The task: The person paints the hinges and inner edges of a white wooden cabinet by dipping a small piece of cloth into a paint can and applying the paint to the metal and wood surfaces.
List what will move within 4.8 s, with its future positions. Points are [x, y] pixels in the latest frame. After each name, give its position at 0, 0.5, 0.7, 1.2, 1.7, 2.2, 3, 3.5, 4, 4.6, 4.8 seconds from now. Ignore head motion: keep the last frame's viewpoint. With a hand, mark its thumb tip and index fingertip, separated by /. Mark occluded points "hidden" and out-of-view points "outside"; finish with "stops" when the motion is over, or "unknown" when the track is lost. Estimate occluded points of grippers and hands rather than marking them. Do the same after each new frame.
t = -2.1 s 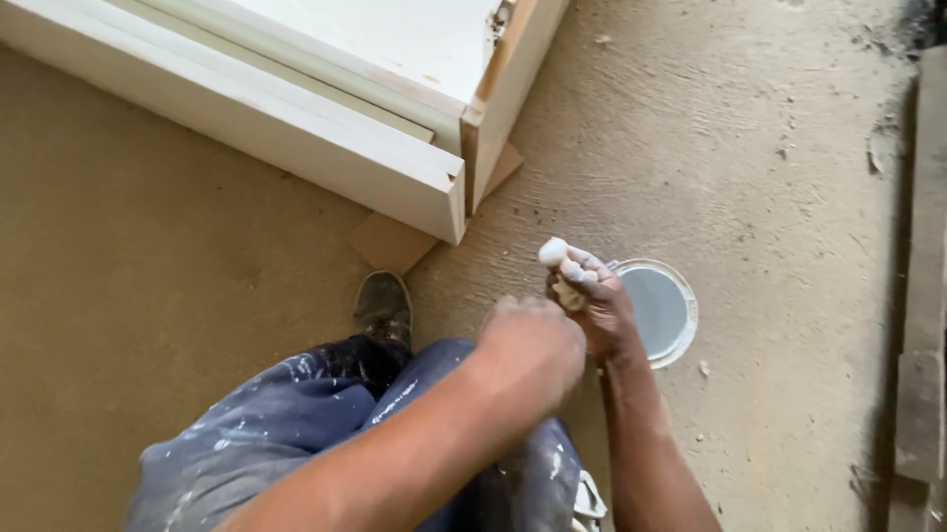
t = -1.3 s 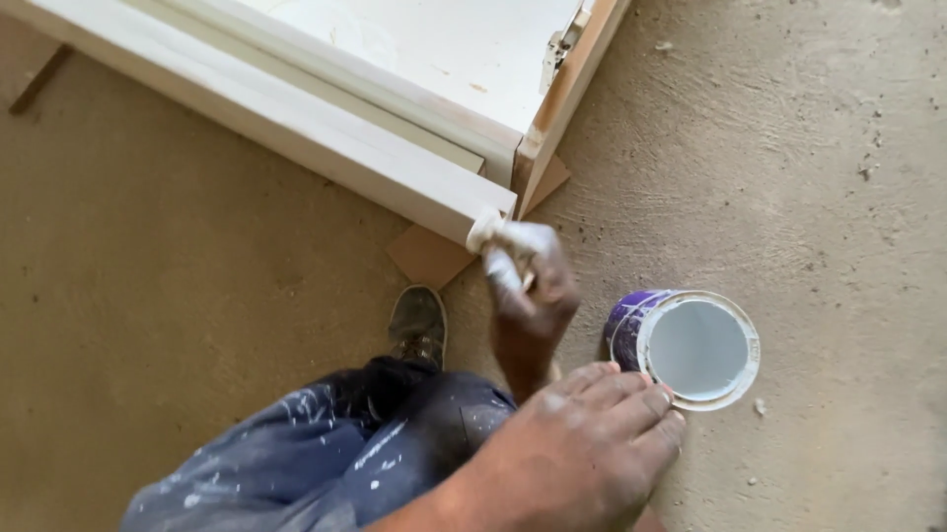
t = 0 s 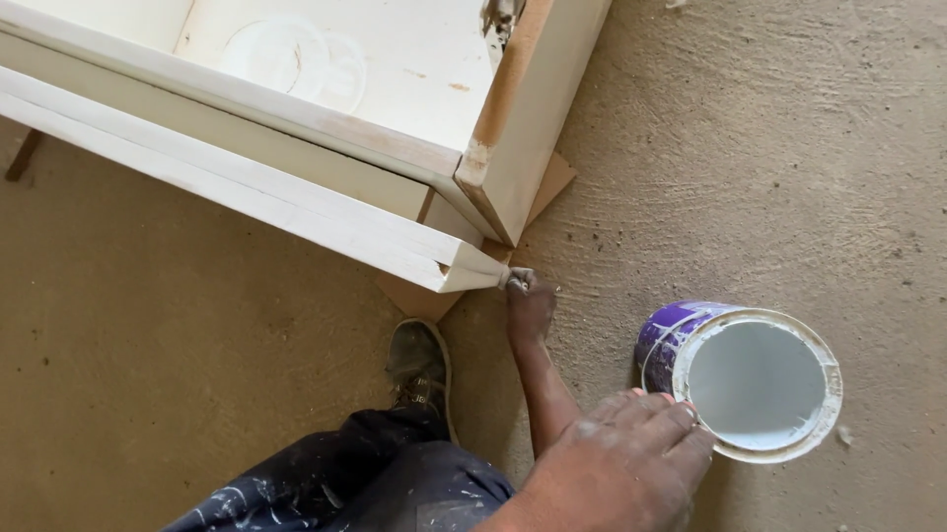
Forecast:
small paint-soaked white cloth: [515, 278] [481, 281] [469, 252] [449, 223] [442, 243] [369, 249] [485, 279] [435, 281] [437, 257] [400, 231] [390, 224]
left hand: [686, 471]/[700, 435] outside [389, 486]/[347, 505] [152, 148]/[153, 237] outside outside/[5, 194] [138, 71]/[221, 138] [172, 100]/[251, 146] [113, 110]/[181, 146] outside outside
right hand: [513, 283]/[507, 272] [484, 279]/[479, 277] [472, 247]/[463, 234] [434, 239]/[435, 201] [464, 250]/[451, 259] [377, 254]/[371, 264] [493, 287]/[475, 277] [428, 282]/[417, 252] [419, 259]/[395, 222] [201, 139]/[161, 111] [382, 251]/[409, 253]

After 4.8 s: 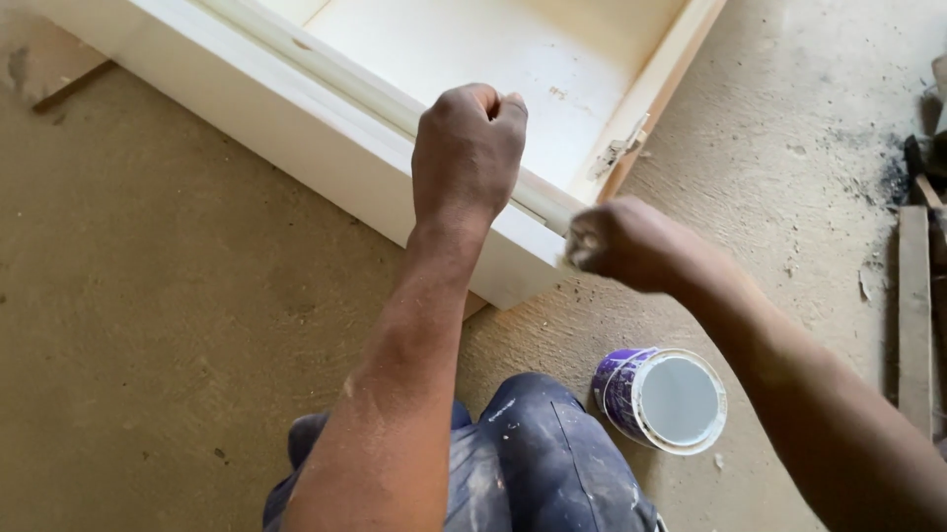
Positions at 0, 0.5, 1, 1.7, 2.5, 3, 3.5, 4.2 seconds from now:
small paint-soaked white cloth: [574, 248] [607, 252] [696, 294] [722, 391] [752, 378] [717, 288] [665, 273] [671, 292]
open purple paint can: [663, 399] [663, 399] [663, 399] [672, 394] [657, 386] [661, 311] [665, 302] [665, 302]
left hand: [514, 100]/[506, 145] [573, 105]/[574, 146] [717, 261]/[697, 270] [671, 370]/[660, 380] [661, 408]/[630, 399] [666, 337]/[635, 335] [731, 339]/[711, 344] [709, 324]/[699, 332]
right hand: [568, 261]/[577, 265] [600, 260]/[602, 245] [671, 296]/[679, 284] [724, 391]/[720, 393] [761, 381]/[748, 378] [719, 294]/[709, 290] [666, 277]/[664, 278] [677, 291]/[670, 290]

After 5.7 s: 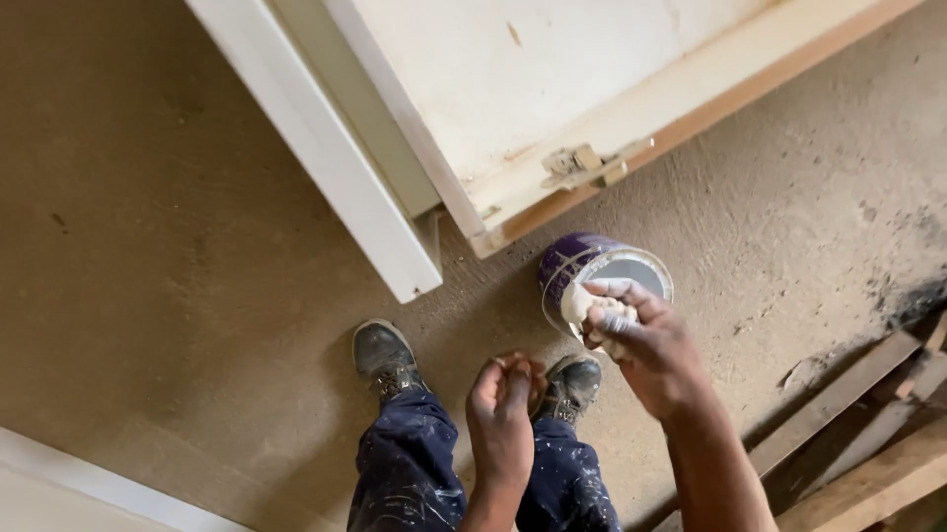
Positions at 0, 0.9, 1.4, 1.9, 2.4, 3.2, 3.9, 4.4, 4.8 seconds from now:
small paint-soaked white cloth: [589, 309] [463, 267] [471, 252] [478, 237] [496, 247] [505, 231] [544, 228] [578, 216] [645, 166]
left hand: [523, 366]/[538, 365] [409, 425]/[436, 418] [402, 426]/[438, 409] [370, 391]/[401, 376] [332, 351]/[372, 327] [332, 364]/[379, 345] [394, 390]/[433, 372] [512, 393]/[542, 381] [518, 391]/[543, 374]
right hand: [592, 319]/[588, 294] [448, 243]/[466, 319] [522, 137]/[512, 176] [454, 232]/[477, 235] [513, 254]/[513, 267] [523, 225]/[491, 262] [553, 240]/[518, 224] [543, 215]/[556, 201] [629, 161]/[643, 150]

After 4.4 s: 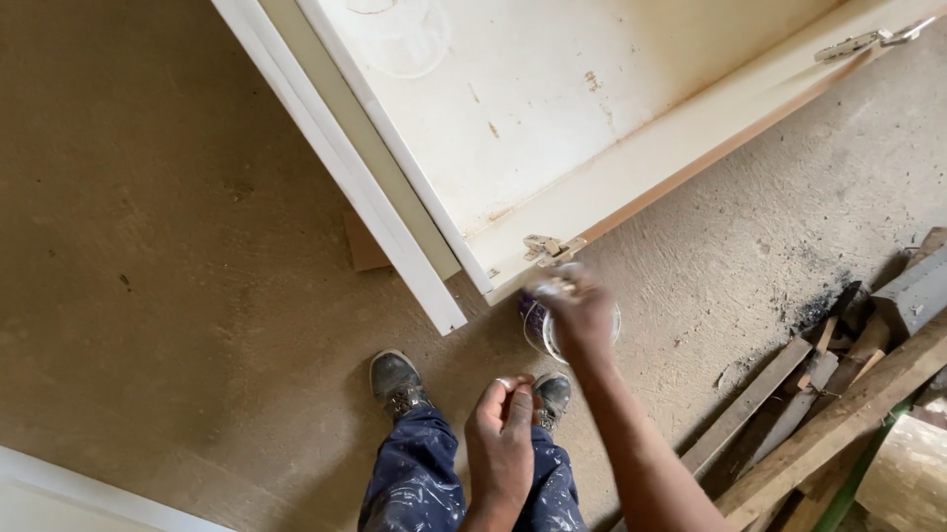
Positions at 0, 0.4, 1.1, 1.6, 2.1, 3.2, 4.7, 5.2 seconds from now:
small paint-soaked white cloth: [552, 285] [587, 257] [613, 259] [610, 238] [588, 257] [620, 237] [674, 258] [644, 250]
open purple paint can: [570, 321] [570, 321] [570, 321] [570, 321] [570, 321] [570, 321] [652, 266] [646, 265]
left hand: [522, 388]/[537, 381] [525, 387]/[537, 378] [536, 392]/[548, 387] [563, 395]/[578, 391] [537, 382]/[552, 377] [562, 373]/[576, 369] [670, 276]/[629, 282] [673, 317]/[651, 306]
right hand: [532, 286]/[539, 276] [578, 255]/[586, 248] [628, 273]/[617, 292] [599, 238]/[598, 244] [576, 259]/[574, 261] [628, 225]/[619, 245] [675, 261]/[682, 256] [642, 253]/[641, 255]

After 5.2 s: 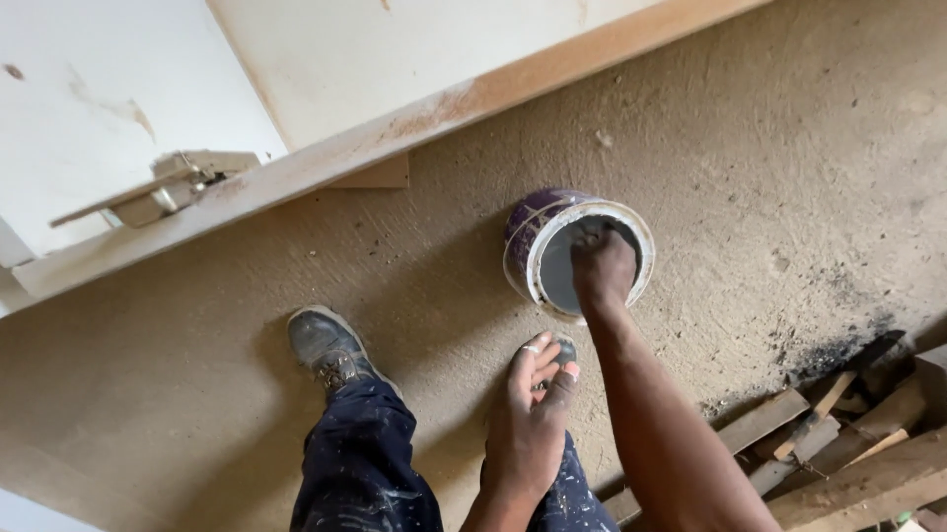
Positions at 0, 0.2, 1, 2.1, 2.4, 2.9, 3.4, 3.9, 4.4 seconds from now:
small paint-soaked white cloth: [590, 235] [584, 230] [571, 280] [563, 294] [574, 295] [395, 196] [309, 236] [692, 35] [506, 149]
left hand: [570, 366]/[551, 333] [569, 372]/[558, 345] [531, 359]/[530, 342] [492, 346]/[500, 330] [470, 334]/[481, 317] [409, 275]/[433, 248] [359, 248]/[387, 272] [386, 212]/[429, 211] [383, 248]/[418, 231]
right hand: [584, 239]/[587, 242] [580, 234]/[585, 231] [571, 283]/[573, 269] [563, 274]/[561, 283] [576, 296]/[561, 272] [348, 213]/[385, 174] [290, 249]/[285, 192] [658, 2]/[678, 0] [511, 162]/[471, 152]

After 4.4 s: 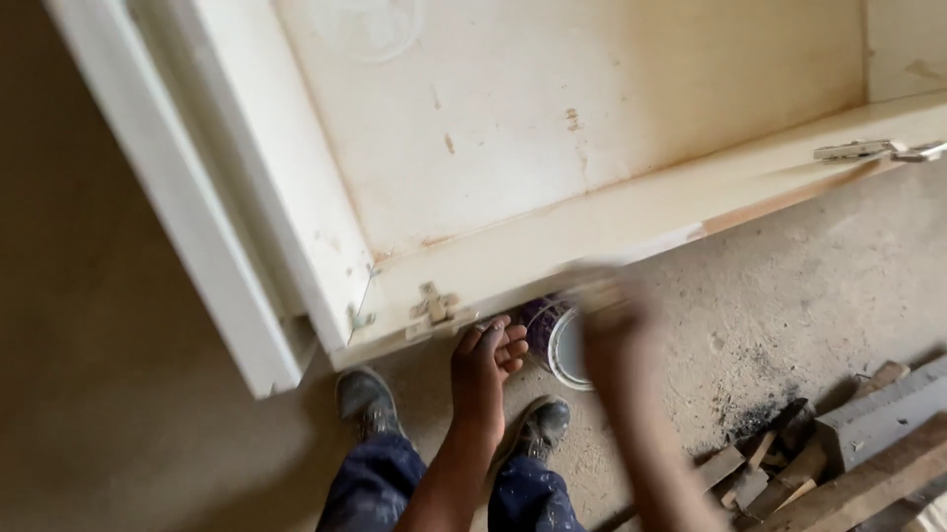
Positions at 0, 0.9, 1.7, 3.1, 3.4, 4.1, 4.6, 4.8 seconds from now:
small paint-soaked white cloth: [592, 288] [417, 341] [379, 369] [535, 345] [314, 409] [497, 326] [470, 321] [575, 276]
left hand: [496, 329]/[508, 317] [394, 499]/[423, 471] [363, 508]/[400, 485] [394, 467]/[418, 453] [385, 460]/[397, 460] [440, 434]/[457, 425] [418, 432]/[441, 419] [419, 432]/[434, 421]
right hand: [594, 295]/[572, 287] [410, 361]/[418, 333] [392, 378]/[370, 397] [539, 325]/[538, 328] [329, 404]/[316, 396] [542, 304]/[543, 343] [480, 328]/[477, 338] [606, 266]/[608, 308]

